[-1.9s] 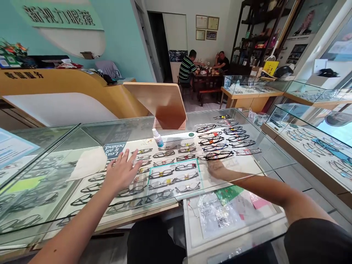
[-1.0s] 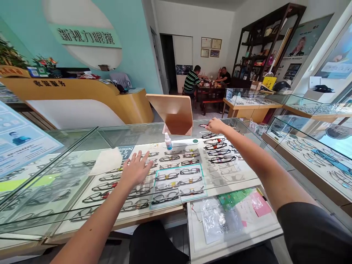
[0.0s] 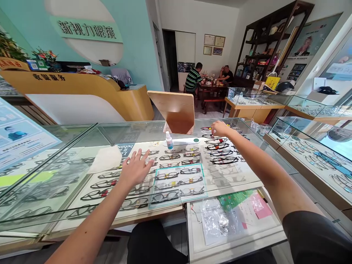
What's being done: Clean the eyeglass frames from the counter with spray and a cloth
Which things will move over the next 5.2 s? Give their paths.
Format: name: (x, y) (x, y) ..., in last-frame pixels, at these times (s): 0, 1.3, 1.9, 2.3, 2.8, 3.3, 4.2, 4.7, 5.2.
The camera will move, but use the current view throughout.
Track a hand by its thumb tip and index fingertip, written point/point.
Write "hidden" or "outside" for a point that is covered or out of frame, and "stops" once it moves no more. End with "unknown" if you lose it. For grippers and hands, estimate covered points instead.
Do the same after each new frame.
bunch of thin dark eyeglass frames: (191, 186) (191, 186) (192, 185) (192, 183) (193, 184) (212, 214) (195, 159) (195, 156) (189, 158)
left hand: (151, 159)/(148, 151) (205, 198)/(205, 200) (193, 189)/(195, 181) (194, 187)/(196, 178) (194, 186)/(196, 180) (211, 217)/(214, 210) (193, 164)/(195, 159) (200, 149)/(199, 143) (193, 135)/(189, 129)
right hand: (212, 135)/(213, 133) (274, 149)/(276, 151) (271, 150)/(274, 150) (271, 150)/(274, 150) (272, 150)/(278, 153) (271, 151)/(277, 154) stops

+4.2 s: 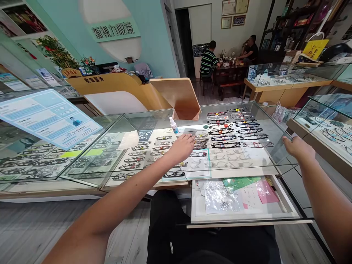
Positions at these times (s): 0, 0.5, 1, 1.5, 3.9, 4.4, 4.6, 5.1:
left hand: (192, 146)/(195, 143) (198, 133)/(199, 127) (197, 120)/(194, 115) (200, 118)/(198, 113) unknown

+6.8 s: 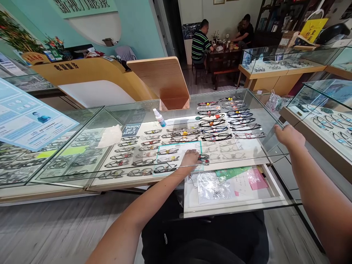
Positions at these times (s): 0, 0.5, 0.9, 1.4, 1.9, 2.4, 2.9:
bunch of black eyeglass frames with red tags: (201, 158) (201, 159) (201, 159) (201, 159) (208, 181) (197, 127) (187, 124)
left hand: (201, 162)/(199, 158) (202, 162)/(199, 159) (201, 161)/(198, 159) (202, 161)/(201, 157) (201, 182)/(206, 180) (188, 130)/(192, 128) (186, 125)/(185, 126)

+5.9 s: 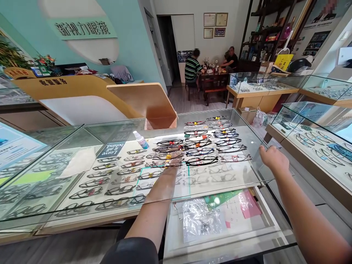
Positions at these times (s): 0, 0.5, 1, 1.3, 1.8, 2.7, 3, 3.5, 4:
sliding glass counter top: (161, 159) (159, 159) (160, 159) (159, 159) (160, 159) (159, 160) (159, 159) (153, 163) (156, 160)
bunch of dark eyeglass frames with yellow tags: hidden hidden (213, 188) (215, 233) (176, 135) (177, 135) (172, 134) stops
right hand: (262, 145)/(269, 151) (262, 145)/(270, 151) (262, 146)/(270, 150) (262, 146)/(270, 150) (262, 146)/(270, 150) (262, 146)/(270, 150) (262, 145)/(271, 145) (253, 136)/(259, 134) (243, 125)/(243, 122)

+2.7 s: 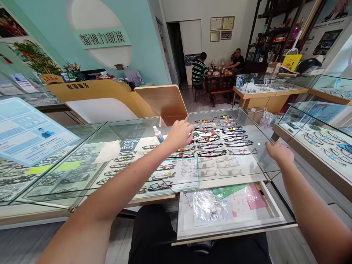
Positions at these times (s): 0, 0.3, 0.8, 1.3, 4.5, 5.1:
sliding glass counter top: (172, 153) (172, 152) (171, 153) (171, 149) (172, 144) (172, 144)
left hand: (190, 133)/(190, 135) (186, 168)/(184, 174) (174, 215)/(174, 186) (178, 204)/(169, 172) (193, 152)/(192, 155) (204, 135)/(198, 141)
right hand: (267, 142)/(275, 146) (267, 140)/(276, 141) (259, 132)/(265, 131) (249, 120)/(249, 117) unknown

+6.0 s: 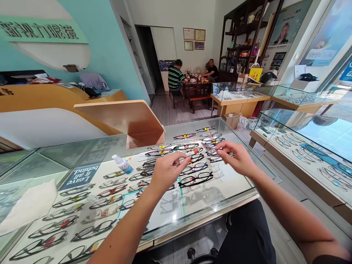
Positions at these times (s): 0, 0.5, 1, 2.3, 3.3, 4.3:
clear pink eyeglass frames: (207, 151) (183, 153) (183, 153) (188, 151) (194, 145) (210, 132)
left hand: (189, 158)/(186, 162) (180, 149)/(182, 156) (185, 154)/(182, 153) (173, 149)/(176, 148) (188, 158)/(190, 154) (129, 161)/(125, 163)
right hand: (217, 152)/(215, 152) (193, 154)/(186, 153) (192, 158)/(184, 157) (192, 152)/(195, 154) (199, 143)/(200, 146) (214, 130)/(213, 133)

